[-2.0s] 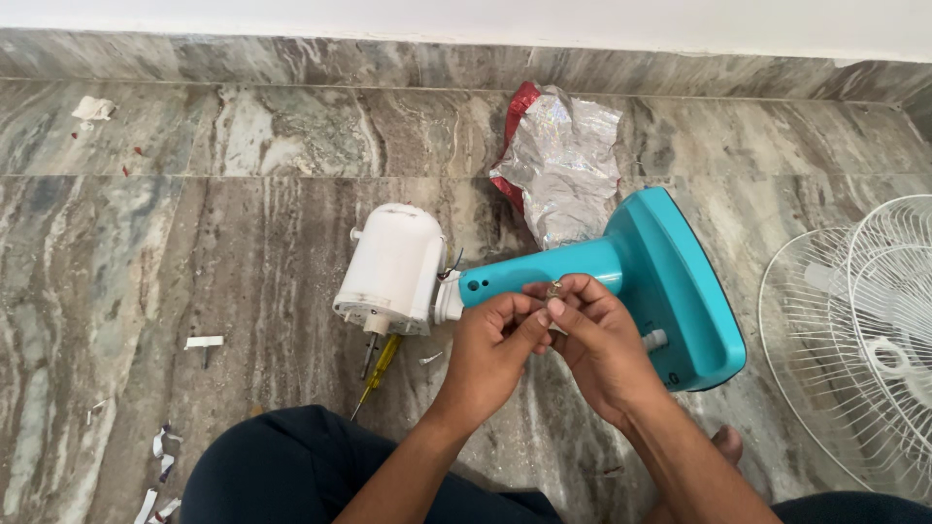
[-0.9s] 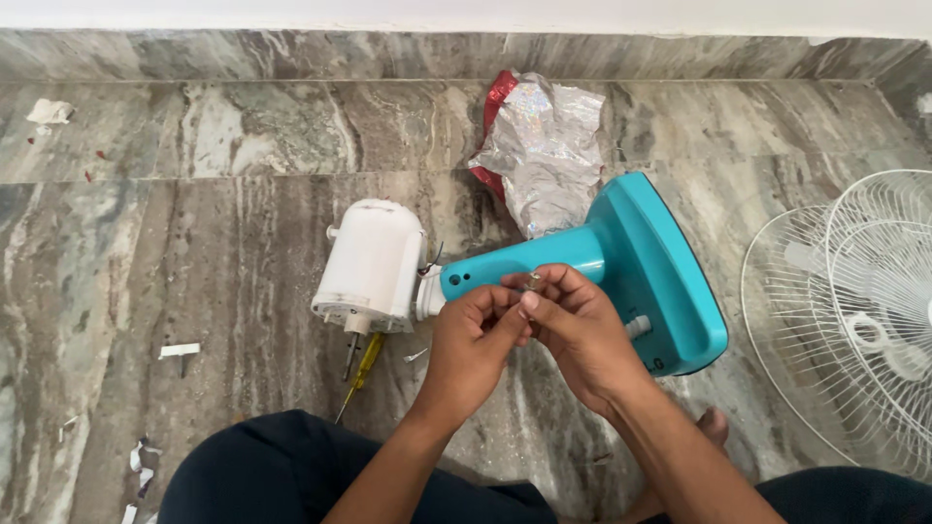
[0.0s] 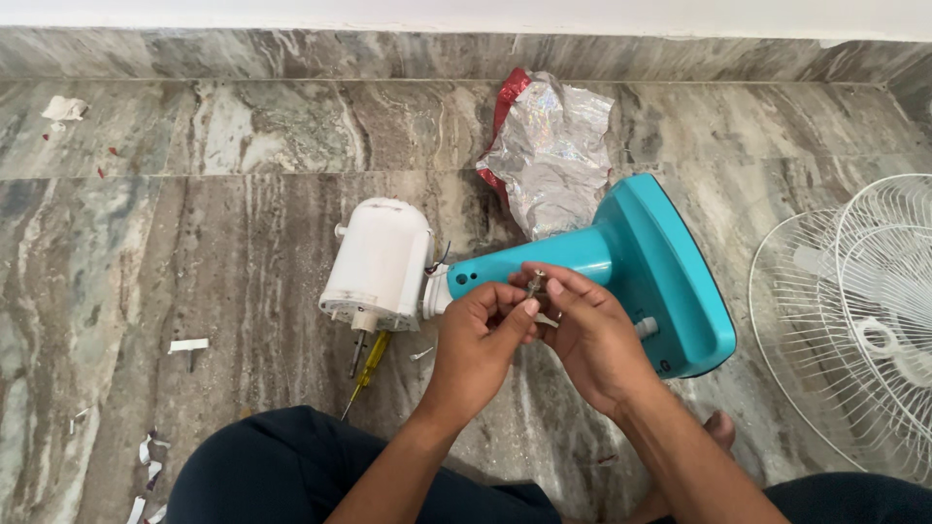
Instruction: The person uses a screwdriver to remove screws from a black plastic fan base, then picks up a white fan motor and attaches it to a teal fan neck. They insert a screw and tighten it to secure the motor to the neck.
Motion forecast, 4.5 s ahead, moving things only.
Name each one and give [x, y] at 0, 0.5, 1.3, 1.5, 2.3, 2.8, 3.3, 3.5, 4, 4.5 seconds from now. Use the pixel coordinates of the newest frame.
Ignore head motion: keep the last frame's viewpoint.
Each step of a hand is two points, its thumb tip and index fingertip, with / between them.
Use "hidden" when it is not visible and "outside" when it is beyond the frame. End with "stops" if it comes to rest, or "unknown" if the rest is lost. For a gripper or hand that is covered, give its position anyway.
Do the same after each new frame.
metal screw: [534, 285] [536, 288] [535, 290] [538, 288] [539, 288] [539, 289] [540, 289] [541, 289] [536, 294] [524, 305]
left hand: [532, 305]/[535, 306] [535, 307]/[537, 311] [536, 308]/[538, 314] [537, 306]/[538, 312] [537, 308]/[539, 312] [537, 308]/[537, 312] [538, 308]/[537, 315] [538, 308]/[537, 314] [539, 318]/[516, 321] [511, 307]/[515, 296]
right hand: [555, 286]/[531, 278] [546, 289]/[524, 280] [543, 289]/[532, 286] [550, 296]/[534, 280] [553, 293]/[537, 279] [551, 294]/[527, 284] [547, 294]/[533, 288] [553, 296]/[531, 280] [541, 299]/[534, 303] [530, 314]/[534, 304]

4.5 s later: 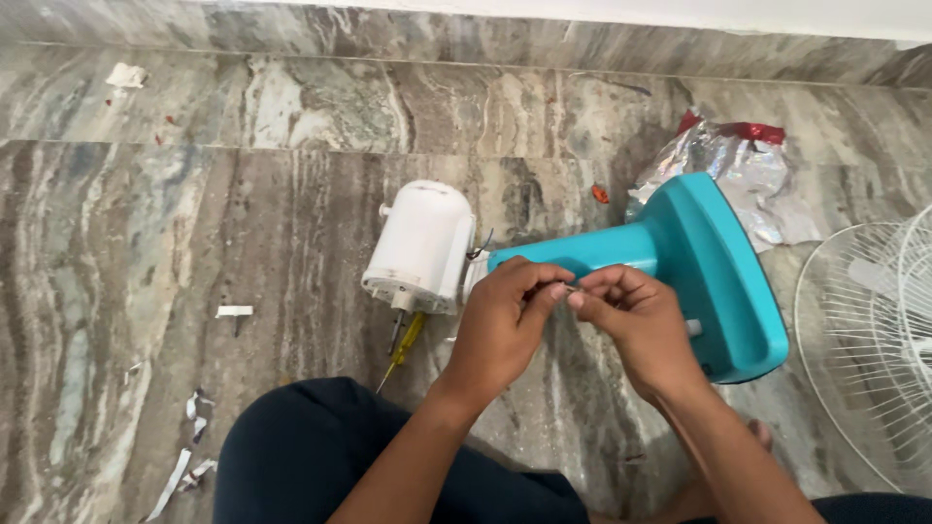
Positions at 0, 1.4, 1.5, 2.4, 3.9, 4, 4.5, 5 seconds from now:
left hand: [561, 288]/[566, 277] [572, 292]/[569, 275] [572, 292]/[567, 276] [581, 298]/[576, 270] [576, 292]/[567, 266] stops
right hand: [574, 299]/[578, 289] [596, 285]/[590, 266] [599, 280]/[589, 263] [596, 284]/[603, 257] [597, 282]/[608, 256] [597, 283]/[607, 257] [599, 284]/[609, 255] [603, 283]/[614, 252]

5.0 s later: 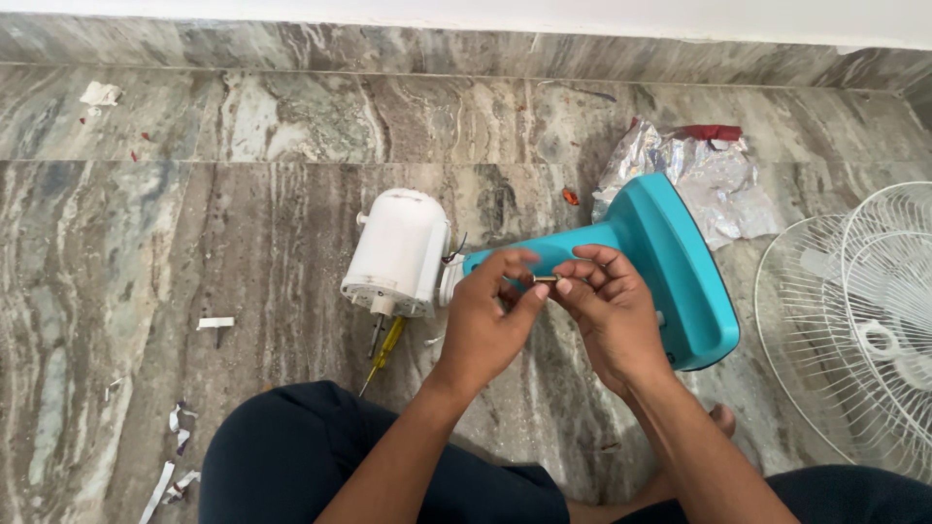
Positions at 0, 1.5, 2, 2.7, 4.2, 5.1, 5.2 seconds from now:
metal screw: [545, 279] [545, 277] [539, 277] [539, 280] [543, 278] [533, 280] [514, 276]
left hand: [545, 290]/[534, 265] [530, 276]/[526, 294] [532, 282]/[532, 276] [529, 280]/[528, 278] [531, 280]/[523, 283] [516, 272]/[509, 297] [497, 262]/[501, 307]

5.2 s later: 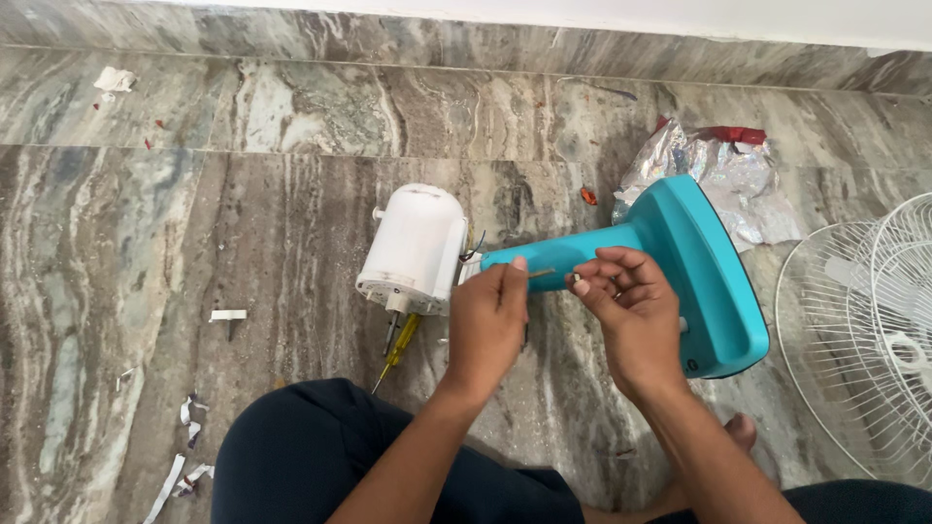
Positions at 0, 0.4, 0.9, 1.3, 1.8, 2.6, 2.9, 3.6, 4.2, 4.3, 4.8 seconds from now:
metal screw: [539, 274] [524, 270] [547, 287] [523, 262] [492, 265] [496, 267] [496, 267] hidden hidden hidden hidden
left hand: [521, 259]/[522, 305] [511, 265]/[527, 302] [536, 290]/[547, 330] [504, 311]/[499, 300] [509, 303]/[513, 291] [513, 305]/[521, 306] [502, 314]/[496, 282] [495, 302]/[487, 270] [492, 305]/[490, 268] stops
right hand: [582, 284]/[597, 254] [583, 286]/[567, 277] [551, 302]/[546, 307] [536, 270]/[538, 266] [498, 257]/[503, 260] [550, 289]/[544, 282] [533, 326]/[528, 311] [509, 301]/[500, 279] [508, 299]/[499, 279] [510, 299]/[501, 279] [503, 295]/[500, 282]

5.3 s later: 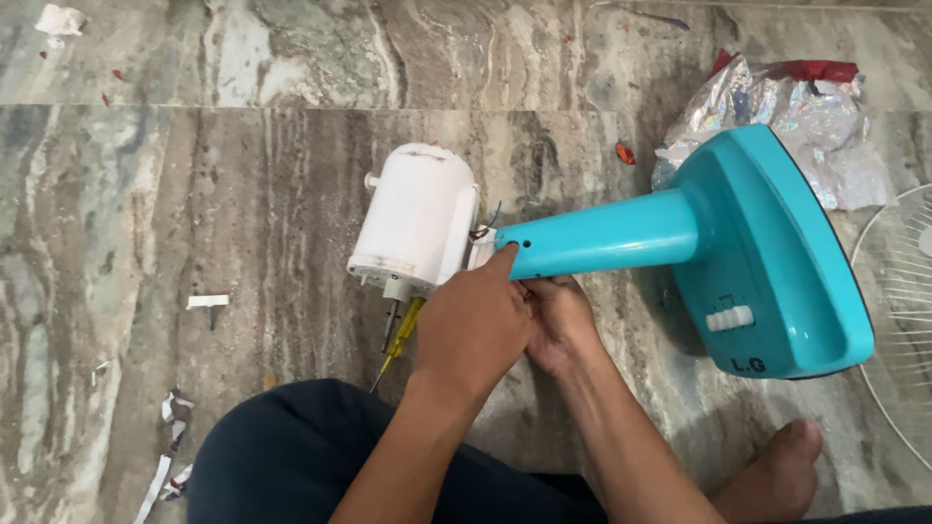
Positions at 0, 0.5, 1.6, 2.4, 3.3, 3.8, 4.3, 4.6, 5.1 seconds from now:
right hand: [519, 270]/[521, 260] [519, 274]/[520, 261] [519, 277]/[514, 261] [512, 276]/[500, 266] [510, 288]/[503, 265] [515, 285]/[505, 271] stops

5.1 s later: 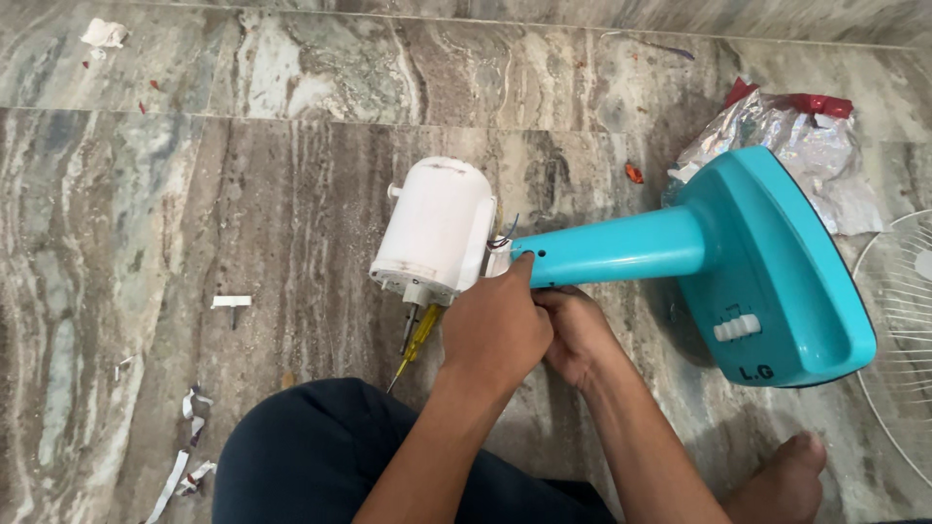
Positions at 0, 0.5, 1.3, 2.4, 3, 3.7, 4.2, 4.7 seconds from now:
yellow screwdriver: [417, 342] [417, 342] [417, 342] [431, 362] [629, 220] [569, 227] [560, 240] [556, 242]
left hand: [527, 308]/[523, 258] [527, 308]/[522, 259] [511, 298]/[517, 253] [389, 275]/[389, 271] [542, 305]/[530, 302] [516, 271]/[545, 278] [514, 265]/[540, 267] [516, 267]/[538, 270]
right hand: [530, 294]/[518, 278] [528, 302]/[522, 282] [530, 309]/[519, 303] [450, 375]/[451, 355] [645, 237]/[647, 191] [582, 237]/[583, 190] [572, 250]/[564, 205] [570, 241]/[564, 204]

